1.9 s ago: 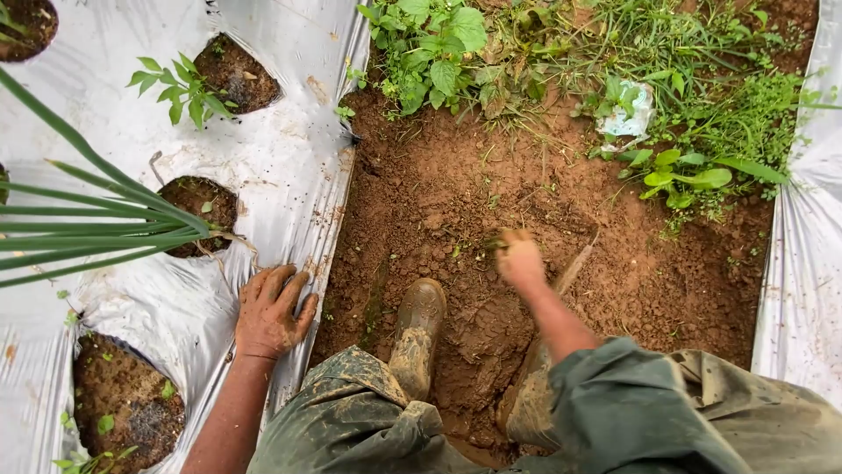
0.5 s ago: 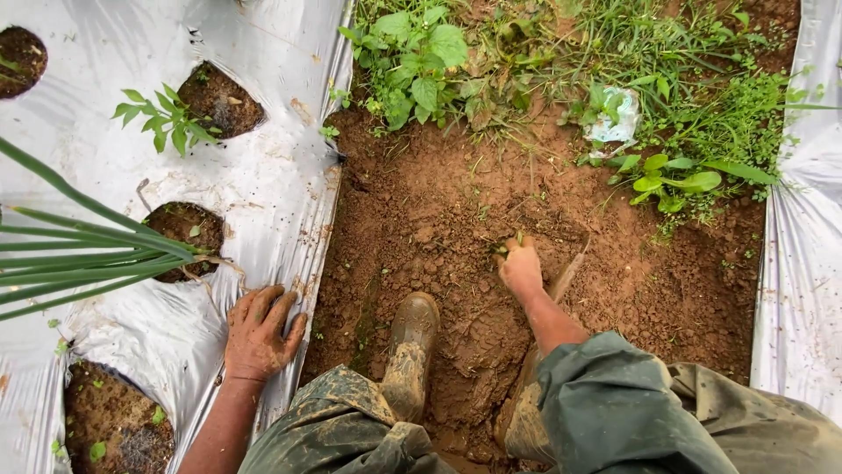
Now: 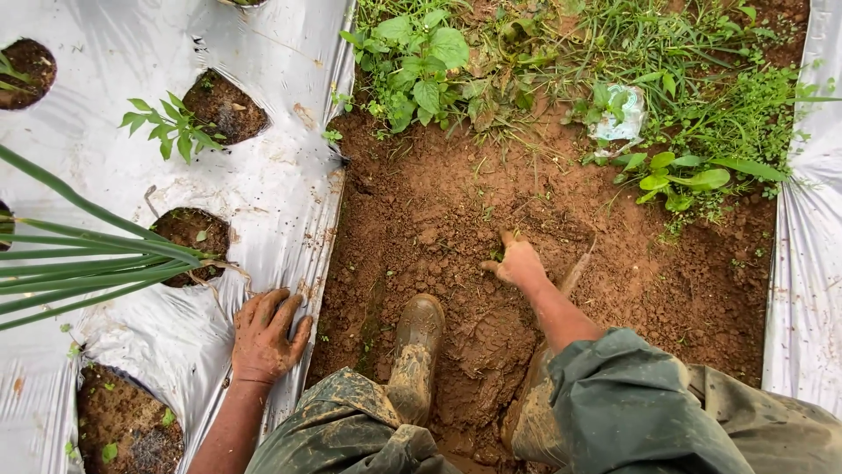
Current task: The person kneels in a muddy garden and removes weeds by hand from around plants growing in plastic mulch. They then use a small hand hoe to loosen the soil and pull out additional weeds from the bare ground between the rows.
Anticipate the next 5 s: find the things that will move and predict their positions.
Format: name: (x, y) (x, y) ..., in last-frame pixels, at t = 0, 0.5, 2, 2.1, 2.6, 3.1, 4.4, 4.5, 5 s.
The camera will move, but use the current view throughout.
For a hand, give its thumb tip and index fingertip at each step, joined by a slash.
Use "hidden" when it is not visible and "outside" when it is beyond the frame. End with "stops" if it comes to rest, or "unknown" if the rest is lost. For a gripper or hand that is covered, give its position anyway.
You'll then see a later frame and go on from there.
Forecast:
muddy clump of small weeds: (497, 254) (485, 260) outside outside outside hidden hidden hidden hidden
left hand: (306, 316)/(299, 298) (306, 320)/(297, 302) outside outside outside outside outside outside outside
right hand: (480, 264)/(500, 236) (470, 276)/(476, 271) outside outside outside outside outside outside outside

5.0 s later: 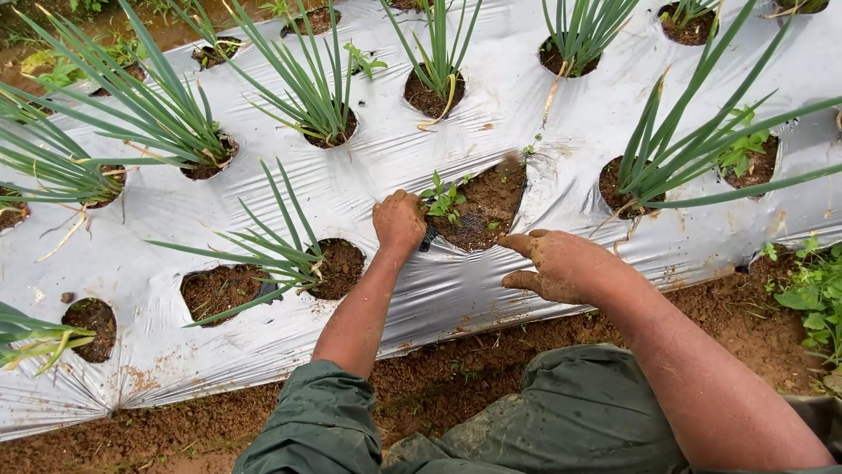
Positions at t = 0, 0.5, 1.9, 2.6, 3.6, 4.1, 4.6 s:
left hand: (417, 209)/(418, 208) (404, 206)/(402, 201) (407, 221)/(416, 207) stops
right hand: (502, 276)/(505, 245) (491, 275)/(495, 243) (521, 157)/(532, 152) (516, 175)/(519, 167) (499, 186)/(506, 183) (477, 209)/(482, 204) (472, 207)/(469, 206)

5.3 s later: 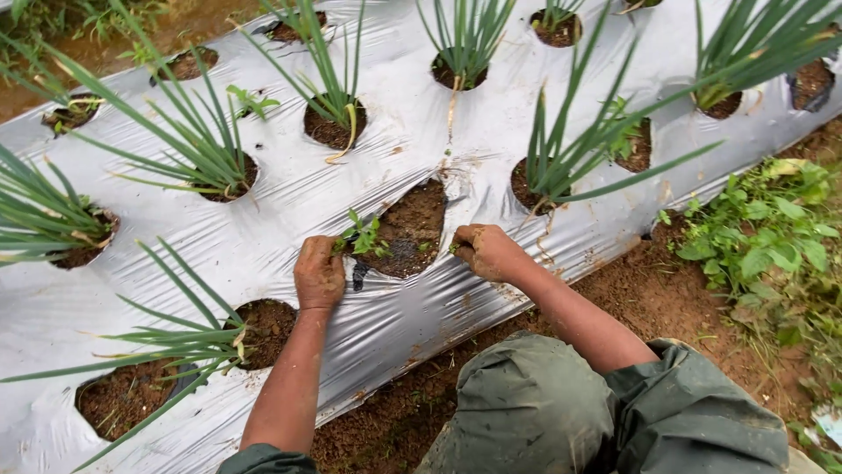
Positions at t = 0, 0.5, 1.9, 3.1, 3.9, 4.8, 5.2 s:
small bunch of tiny weed sprigs: (455, 246) (477, 241) (503, 235) (528, 243) hidden outside outside
left hand: (336, 251)/(340, 243) (484, 241)/(484, 240) (502, 238)/(502, 236) (533, 249)/(530, 250) (744, 300)/(729, 295) outside outside
right hand: (456, 254)/(460, 250) (565, 229)/(570, 216) (546, 219)/(549, 224) (566, 234)/(563, 227) (807, 292)/(795, 294) outside outside

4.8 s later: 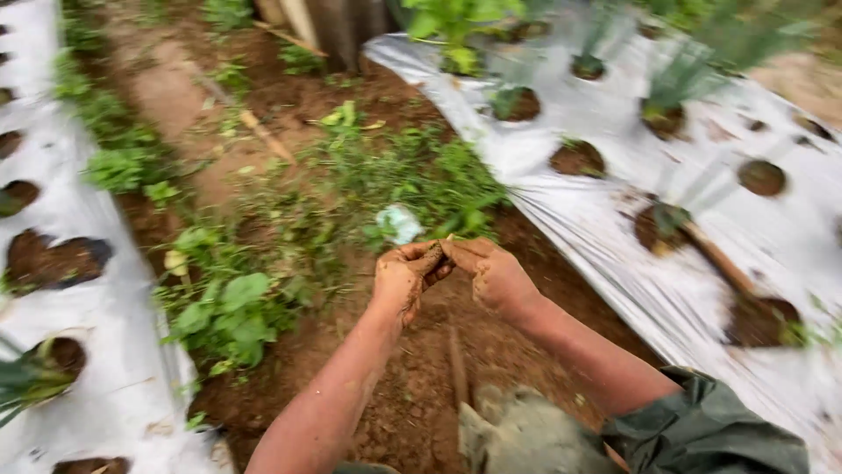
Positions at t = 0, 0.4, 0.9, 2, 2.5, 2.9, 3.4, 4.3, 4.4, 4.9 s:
white and teal plastic wrapper: (399, 224) (399, 224) (399, 224) (399, 224) (399, 224) (401, 221) (362, 199) (343, 137) (343, 121) (342, 36)
small bunch of tiny weed sprigs: (445, 250) (761, 399) outside hidden hidden hidden hidden hidden hidden hidden
left hand: (445, 239)/(451, 245) (756, 401)/(735, 383) outside (388, 310)/(381, 308) (410, 267)/(414, 253) (415, 242)/(420, 229) (360, 212)/(363, 207) (336, 146)/(341, 137) (333, 130)/(335, 118) (275, 187)/(273, 191)
right hand: (451, 275)/(446, 244) (768, 411)/(788, 383) outside (592, 361)/(590, 345) (507, 323)/(515, 331) (501, 306)/(501, 315) (432, 231)/(440, 229) (349, 140)/(352, 140) (355, 133)/(357, 133) (346, 57)/(351, 35)

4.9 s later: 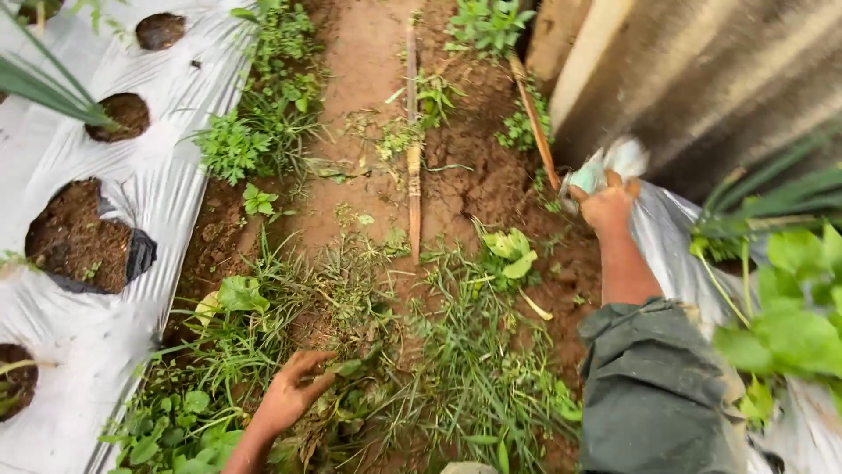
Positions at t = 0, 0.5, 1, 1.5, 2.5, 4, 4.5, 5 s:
white and teal plastic wrapper: (605, 169) (575, 158) hidden hidden hidden hidden hidden hidden
left hand: (334, 375)/(338, 351) (339, 412)/(346, 389) outside outside outside outside outside outside
right hand: (584, 193)/(618, 171) (531, 291)/(549, 279) (488, 471)/(510, 448) outside outside outside outside outside

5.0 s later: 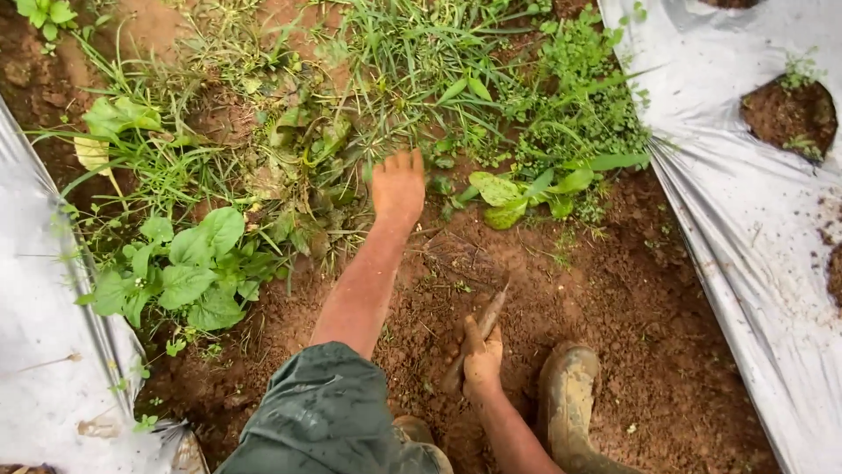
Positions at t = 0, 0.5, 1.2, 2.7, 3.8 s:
small hand hoe with wooden handle: (492, 309) (480, 224) (469, 223) (495, 259) (498, 333)
small broad-leaved weed: (441, 165) (441, 165) (425, 177) hidden (312, 456)
left hand: (409, 188)/(416, 155) (381, 198)/(382, 199) (379, 209)/(379, 210) (353, 272)/(353, 274) outside/(263, 472)
right hand: (469, 315)/(474, 314) (454, 230)/(459, 231) (447, 230)/(452, 232) (470, 269)/(473, 270) (479, 377)/(472, 380)

